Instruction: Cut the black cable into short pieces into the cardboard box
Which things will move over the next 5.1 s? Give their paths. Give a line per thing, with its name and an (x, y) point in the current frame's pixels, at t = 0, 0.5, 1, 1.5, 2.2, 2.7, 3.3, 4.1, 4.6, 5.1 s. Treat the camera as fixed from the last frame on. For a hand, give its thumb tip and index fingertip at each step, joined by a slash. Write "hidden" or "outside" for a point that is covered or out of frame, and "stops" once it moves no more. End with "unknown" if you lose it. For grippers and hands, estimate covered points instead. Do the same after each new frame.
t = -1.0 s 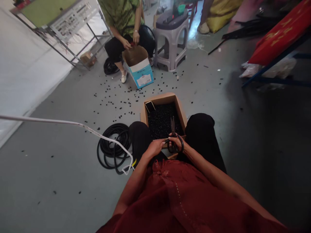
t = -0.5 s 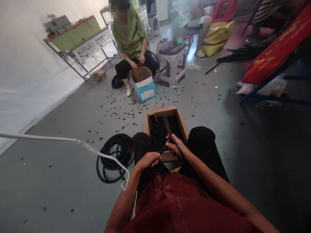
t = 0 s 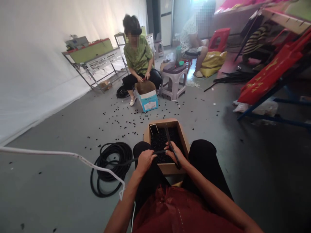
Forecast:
black scissors: (171, 146) (176, 147) (175, 150) (175, 150) (175, 161) (174, 161) (175, 161) (175, 159) (175, 160) (176, 162)
left hand: (156, 155)/(153, 155) (160, 158)/(158, 159) (164, 163)/(167, 160) (168, 159)/(167, 166) (161, 154)/(161, 154) (158, 153)/(158, 154) (157, 151)/(157, 151) (159, 153)/(159, 152) (160, 152)/(160, 153) (163, 157)/(163, 154)
right hand: (167, 152)/(167, 145) (169, 150)/(171, 146) (172, 153)/(172, 149) (171, 155)/(172, 151) (171, 163)/(173, 165) (171, 165)/(172, 165) (171, 162)/(172, 161) (171, 159)/(172, 162) (171, 160)/(171, 163) (171, 163)/(172, 166)

